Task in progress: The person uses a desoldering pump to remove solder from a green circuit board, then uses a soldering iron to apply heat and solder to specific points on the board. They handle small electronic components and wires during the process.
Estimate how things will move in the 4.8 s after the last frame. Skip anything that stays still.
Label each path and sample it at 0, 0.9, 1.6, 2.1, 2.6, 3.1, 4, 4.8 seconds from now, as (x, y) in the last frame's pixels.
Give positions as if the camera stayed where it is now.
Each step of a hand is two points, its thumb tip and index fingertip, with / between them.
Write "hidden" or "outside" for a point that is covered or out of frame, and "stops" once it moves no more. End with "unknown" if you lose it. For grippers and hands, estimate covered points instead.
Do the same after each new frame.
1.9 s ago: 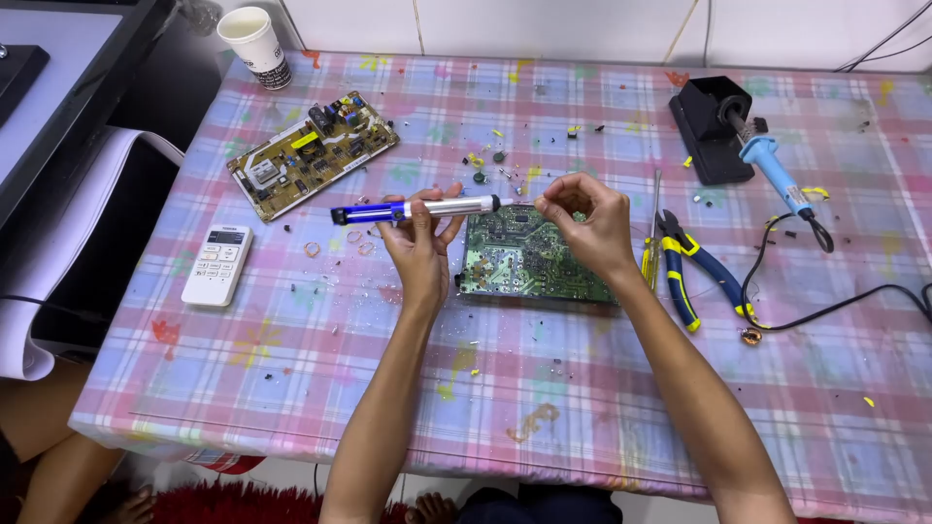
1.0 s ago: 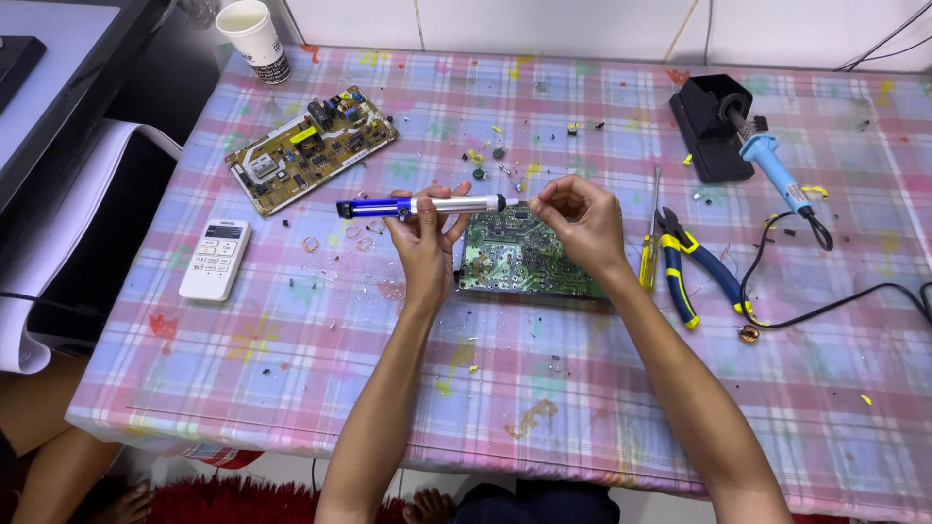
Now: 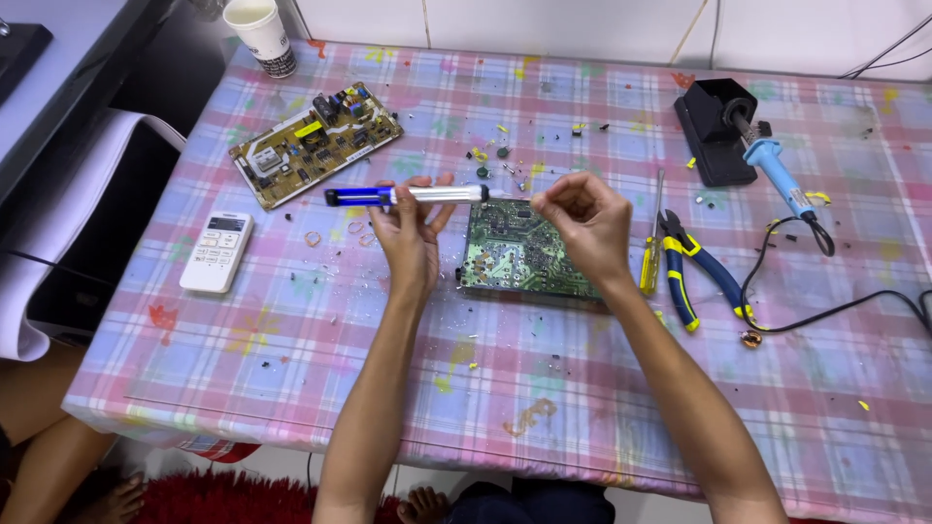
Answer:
blue and silver desoldering pump: (409, 195) (434, 203) (407, 221) (399, 227) (419, 205) (507, 223) (555, 188) (615, 151)
thin copper wire: (530, 201) (729, 225) (796, 193) (786, 186) (755, 257) (797, 267) stops
left hand: (396, 189)/(393, 185) (421, 190)/(416, 171) (400, 201)/(417, 204) (391, 216)/(372, 220) (433, 199)/(414, 174) (526, 244)/(480, 218) (534, 255)/(533, 259) (465, 210)/(533, 225)
right hand: (537, 197)/(547, 191) (741, 240)/(722, 225) (807, 207)/(804, 176) (802, 198)/(794, 169) (759, 256)/(745, 255) (541, 217)/(536, 166) (584, 149)/(580, 97) (626, 115)/(583, 111)

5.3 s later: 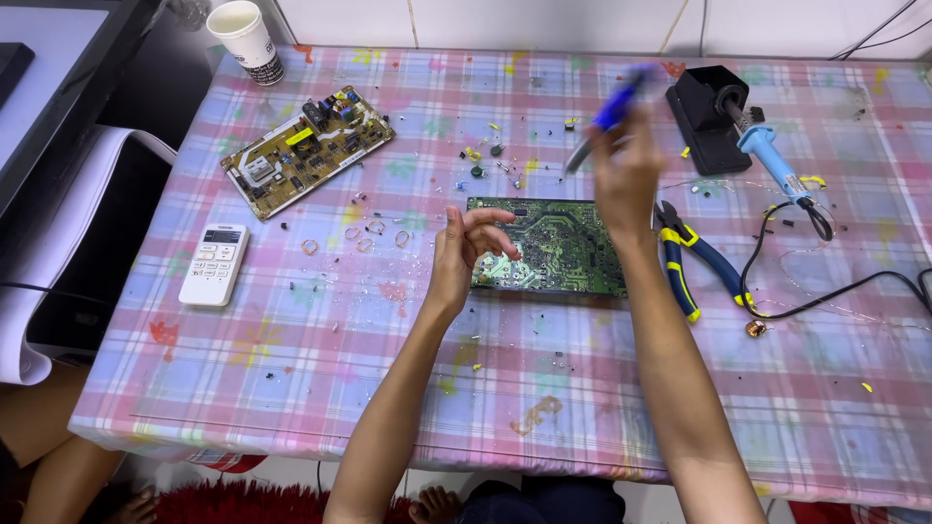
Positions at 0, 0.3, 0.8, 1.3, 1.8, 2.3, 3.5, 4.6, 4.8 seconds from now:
blue and silver desoldering pump: (607, 119) (616, 131) (627, 125) (620, 136) (573, 150) (528, 210) (467, 211) stops
thin copper wire: (794, 255) (794, 255) (794, 255) (794, 255) (794, 255) hidden (610, 233) (600, 235) (587, 243)
left hand: (451, 209)/(513, 220) (442, 207)/(508, 213) (441, 207)/(503, 213) (442, 207)/(504, 213) (453, 205)/(507, 211) (514, 232)/(516, 207) (479, 213)/(475, 203) (499, 224)/(483, 205) (499, 224)/(483, 205)
right hand: (591, 121)/(610, 103) (586, 130)/(592, 135) (632, 109)/(603, 108) (628, 113)/(591, 106) (575, 141)/(540, 143) (592, 195)/(590, 182) (618, 237)/(616, 231) (615, 243)/(606, 240) (603, 249)/(592, 247)

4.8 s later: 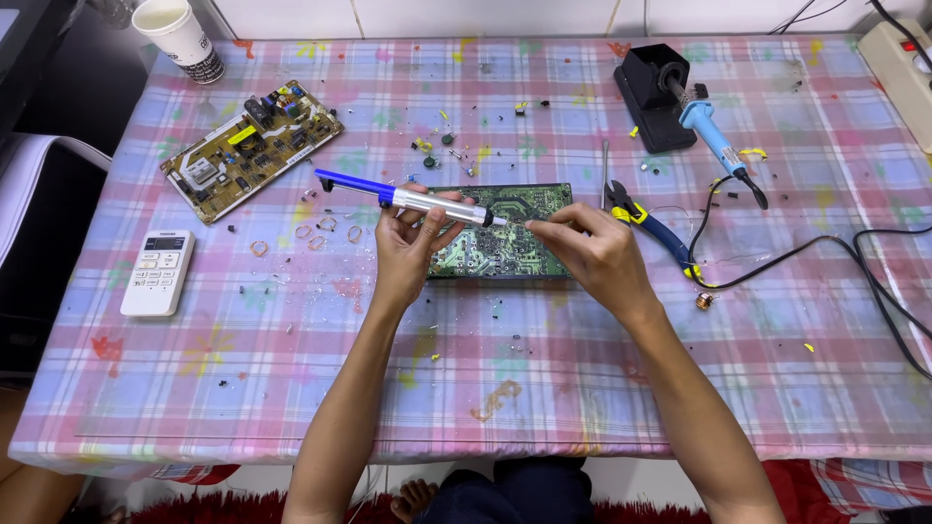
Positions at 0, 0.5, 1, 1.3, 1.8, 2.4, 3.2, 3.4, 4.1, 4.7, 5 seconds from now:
blue and silver desoldering pump: (409, 199) (401, 202) (403, 209) (407, 207) (417, 203) (349, 178) (452, 182) (470, 196) (454, 188) (438, 179) (452, 182)
thin copper wire: (527, 224) (523, 219) (532, 221) (534, 222) (525, 237) (570, 207) hidden hidden (686, 234) stops
left hand: (440, 210)/(424, 192) (434, 209)/(418, 192) (443, 215)/(422, 199) (449, 216)/(427, 198) (455, 217)/(438, 199) (356, 186)/(352, 169) (474, 231)/(472, 202) (492, 243)/(480, 226) (459, 232)/(465, 242) (451, 221)/(457, 231) (460, 226)/(462, 230)
right hand: (543, 229)/(532, 228) (541, 222)/(529, 224) (535, 225)/(543, 219) (539, 223)/(546, 224) (526, 235)/(529, 243) (577, 198)/(575, 215) (568, 194)/(561, 174) (464, 158)/(438, 152) (439, 157)/(422, 114) (423, 158)/(407, 123) (467, 117)/(404, 173)

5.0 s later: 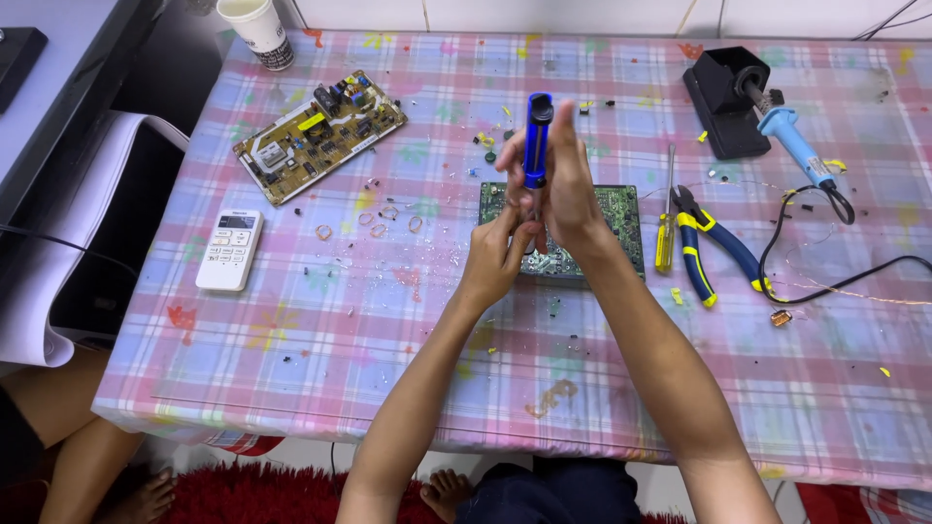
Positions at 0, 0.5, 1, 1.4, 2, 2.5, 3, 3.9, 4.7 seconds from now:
blue and silver desoldering pump: (536, 178) (532, 182) (549, 185) (509, 176) (451, 185) (452, 184) (412, 187) (405, 232) (463, 220)
thin copper wire: (794, 245) (794, 245) (731, 214) (701, 200) (673, 186) (671, 165) (627, 201) (647, 195) (563, 251)
left hand: (534, 223)/(534, 226) (538, 229)/(541, 236) (535, 234)/(538, 248) (513, 224)/(518, 236) (433, 186)/(466, 166) (436, 185)/(462, 168) (408, 187)/(430, 174) (393, 216)/(379, 215) (430, 193)/(436, 191)
right hand: (570, 113)/(494, 166) (540, 135)/(502, 114) (552, 167)/(532, 135) (514, 150)/(475, 155) (681, 200)/(673, 191) (681, 167)/(675, 164) (634, 204)/(629, 202) (660, 194)/(652, 197) (575, 251)/(572, 251)

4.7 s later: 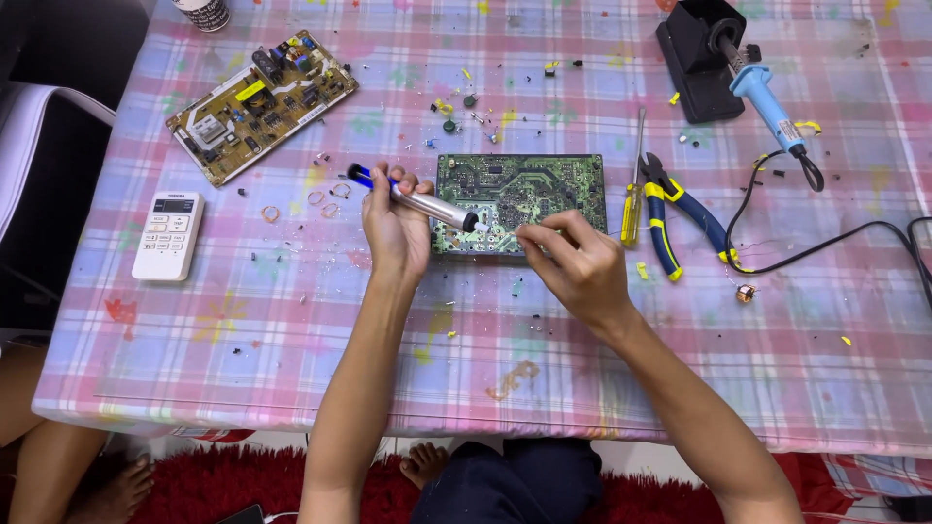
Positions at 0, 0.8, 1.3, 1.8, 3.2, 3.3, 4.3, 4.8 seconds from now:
blue and silver desoldering pump: (414, 199) (428, 208) (429, 213) (407, 204) (423, 180) (427, 181) (431, 186) (432, 187)
thin copper wire: (517, 231) (514, 236) (516, 238) (516, 244) (528, 238) (529, 235) (551, 213) (543, 220)
left hand: (376, 171)/(383, 169) (390, 181)/(398, 178) (387, 184)/(393, 183) (364, 182)/(369, 180) (390, 169)/(393, 149) (395, 167)/(398, 147) (405, 184)/(400, 164) (406, 184)/(403, 164)
right hand: (526, 232)/(522, 233) (521, 238)/(515, 240) (529, 237)/(519, 242) (523, 245)/(514, 253) (529, 232)/(533, 239) (534, 230)/(540, 237) (555, 211)/(557, 209) (547, 218)/(550, 220)

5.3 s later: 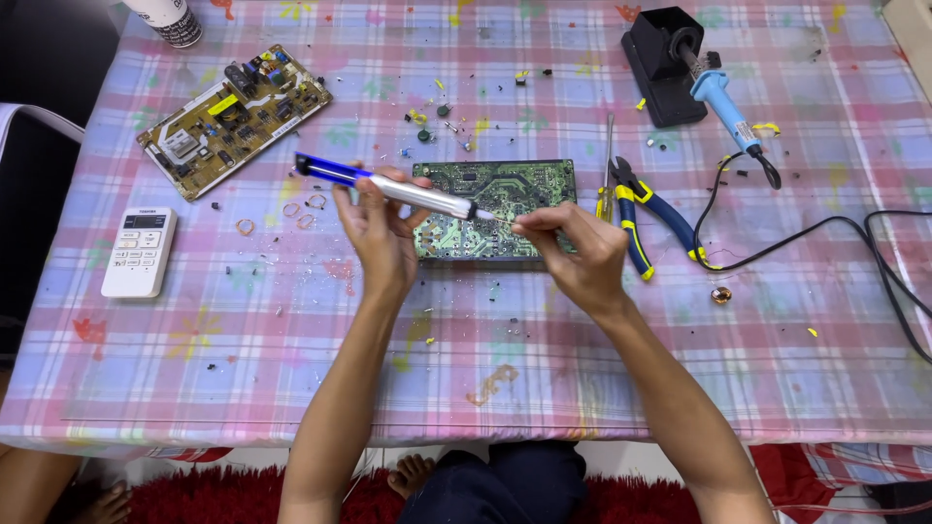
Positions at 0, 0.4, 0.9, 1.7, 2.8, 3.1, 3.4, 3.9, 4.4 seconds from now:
blue and silver desoldering pump: (389, 188) (374, 184) (381, 182) (333, 210) (400, 181) (465, 223) (464, 217) (435, 204) (415, 188)
light blue soldering iron: (719, 99) (719, 99) (719, 99) (719, 99) (719, 99) (739, 91) (707, 122) (633, 166) (639, 162)
green circuit board: (494, 210) (494, 210) (494, 210) (494, 210) (494, 210) (494, 210) (494, 210) (490, 183) (489, 181)
thin copper wire: (514, 224) (591, 175) (693, 178) (693, 178) (693, 178) (693, 178) hidden hidden hidden
left hand: (358, 181)/(358, 165) (343, 169)/(368, 153) (357, 171)/(365, 148) (316, 199)/(301, 208) (413, 184)/(394, 160) (482, 241)/(476, 212) (482, 234)/(476, 207) (461, 217)/(447, 192) (436, 196)/(416, 172)
right hand: (520, 218)/(520, 223) (598, 169)/(604, 175) (623, 186)/(627, 175) (590, 185)/(589, 174) (714, 116)/(769, 112) (743, 92)/(755, 83) (714, 122)/(740, 123) (644, 155)/(656, 160) (654, 152)/(665, 158)

